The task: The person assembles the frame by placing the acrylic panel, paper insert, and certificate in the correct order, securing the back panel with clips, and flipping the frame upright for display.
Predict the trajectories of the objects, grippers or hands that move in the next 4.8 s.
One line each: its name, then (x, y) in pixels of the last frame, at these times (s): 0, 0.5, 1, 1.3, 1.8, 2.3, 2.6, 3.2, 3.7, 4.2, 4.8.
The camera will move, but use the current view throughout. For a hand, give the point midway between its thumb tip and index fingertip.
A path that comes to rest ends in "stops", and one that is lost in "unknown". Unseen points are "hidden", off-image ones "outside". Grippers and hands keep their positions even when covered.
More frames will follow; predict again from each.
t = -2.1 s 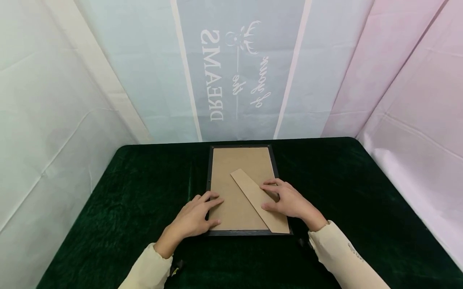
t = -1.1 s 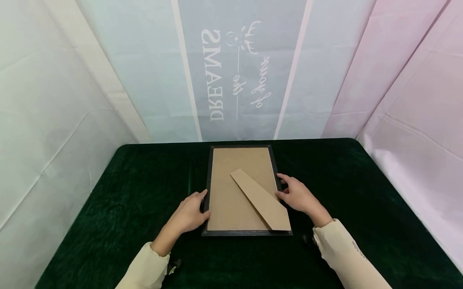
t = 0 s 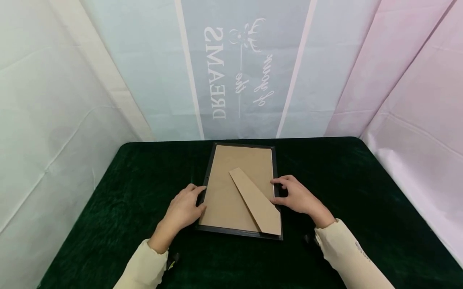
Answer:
left hand: (209, 198) (223, 204) (255, 223) (271, 227) (269, 210) (255, 175) (254, 171) (247, 164) (248, 165) (248, 165) (252, 169)
right hand: (275, 192) (278, 187) (279, 188) (278, 187) (280, 187) (278, 199) (277, 202) (276, 203) (276, 203) stops

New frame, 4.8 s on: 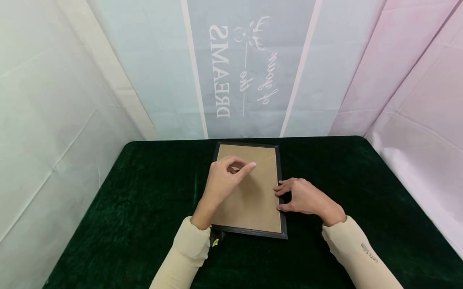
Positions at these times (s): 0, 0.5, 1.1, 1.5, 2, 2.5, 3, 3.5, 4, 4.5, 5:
left hand: (255, 166) (261, 177) (278, 229) (278, 231) (248, 186) (211, 181) (212, 180) (215, 183) stops
right hand: (281, 204) (283, 196) (288, 187) (288, 188) (287, 186) (284, 185) (283, 186) (286, 182) (283, 173) (279, 164) (278, 164)

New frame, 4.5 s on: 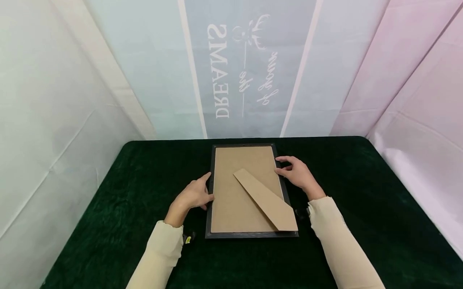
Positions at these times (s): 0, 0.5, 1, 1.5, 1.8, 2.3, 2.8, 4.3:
right hand: (280, 165) (279, 165) (278, 165) (276, 161) (260, 154) (256, 152) stops

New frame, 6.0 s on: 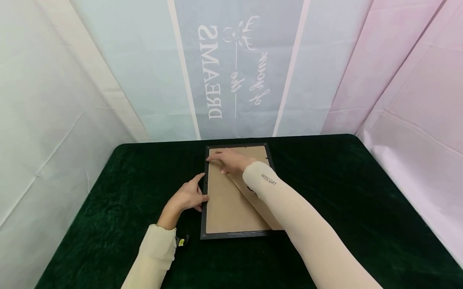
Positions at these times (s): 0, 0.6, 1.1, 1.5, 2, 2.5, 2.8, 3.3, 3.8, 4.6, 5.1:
right hand: (217, 167) (217, 169) (218, 165) (220, 175) (218, 212) (214, 213) (214, 214) (215, 215) (218, 216) (228, 229) (228, 229)

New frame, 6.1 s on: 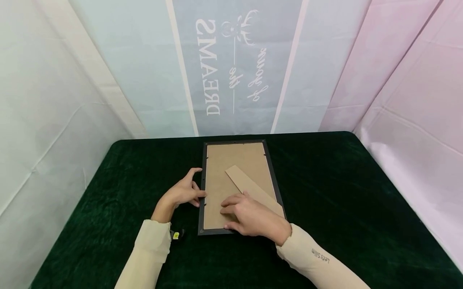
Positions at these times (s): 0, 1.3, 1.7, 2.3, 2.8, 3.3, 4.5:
black picture frame with brown backing and kickstand: (238, 183) (238, 183) (239, 183) (239, 183) (238, 183) (238, 183) (245, 164)
left hand: (206, 181) (206, 182) (206, 182) (206, 182) (207, 187) (207, 186) (216, 168)
right hand: (225, 222) (225, 223) (225, 222) (247, 198) (251, 195) (250, 195) (262, 174)

